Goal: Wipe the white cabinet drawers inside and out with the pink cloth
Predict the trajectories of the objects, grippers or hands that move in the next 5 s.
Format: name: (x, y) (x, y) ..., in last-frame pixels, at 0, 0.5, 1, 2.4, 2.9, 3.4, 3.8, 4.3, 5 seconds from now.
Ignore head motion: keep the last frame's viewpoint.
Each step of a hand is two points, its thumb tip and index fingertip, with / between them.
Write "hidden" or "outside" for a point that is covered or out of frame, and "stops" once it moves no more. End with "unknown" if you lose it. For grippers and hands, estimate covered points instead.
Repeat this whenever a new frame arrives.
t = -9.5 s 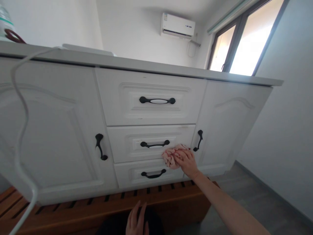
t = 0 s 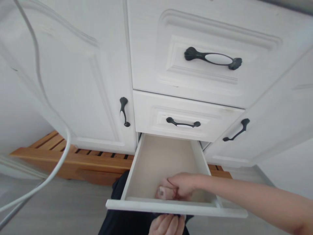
pink patterned cloth: (166, 191) (112, 198) (148, 202) (245, 225) (187, 174) (146, 138) (160, 142) (204, 152) (142, 148)
white drawer with black handle: (171, 196) (166, 199) (165, 201) (170, 180) (171, 150) stops
left hand: (182, 220)/(183, 218) (178, 221)/(182, 220) (177, 223)/(181, 221) (176, 199)/(181, 190) (171, 164)/(178, 154) unknown
right hand: (179, 201)/(177, 197) (125, 208)/(112, 204) (159, 218)/(144, 208) (252, 223)/(242, 213) unknown

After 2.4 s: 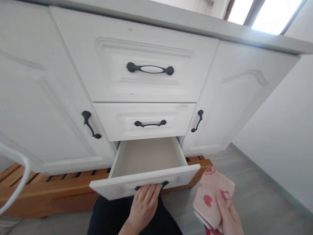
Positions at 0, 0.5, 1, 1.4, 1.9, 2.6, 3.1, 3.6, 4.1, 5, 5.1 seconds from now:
pink patterned cloth: (212, 198) (161, 169) (119, 145) (135, 146) (179, 146) (119, 156) (156, 153) (159, 152) (118, 148) (163, 159) (169, 158)
white drawer with black handle: (148, 179) (149, 152) stops
left hand: (157, 196)/(160, 185) (151, 164)/(157, 154) unknown

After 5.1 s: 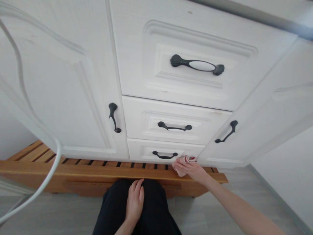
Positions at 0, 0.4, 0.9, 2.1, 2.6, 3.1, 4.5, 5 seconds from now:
pink patterned cloth: (182, 165) (188, 175) (211, 221) outside outside outside outside (218, 209)
left hand: (141, 188)/(143, 181) (141, 188)/(143, 181) (194, 234)/(193, 206) outside outside outside (224, 229)/(215, 232) (218, 216)/(219, 227)
right hand: (188, 169)/(175, 166) (196, 178)/(188, 170) (216, 219)/(210, 207) unknown

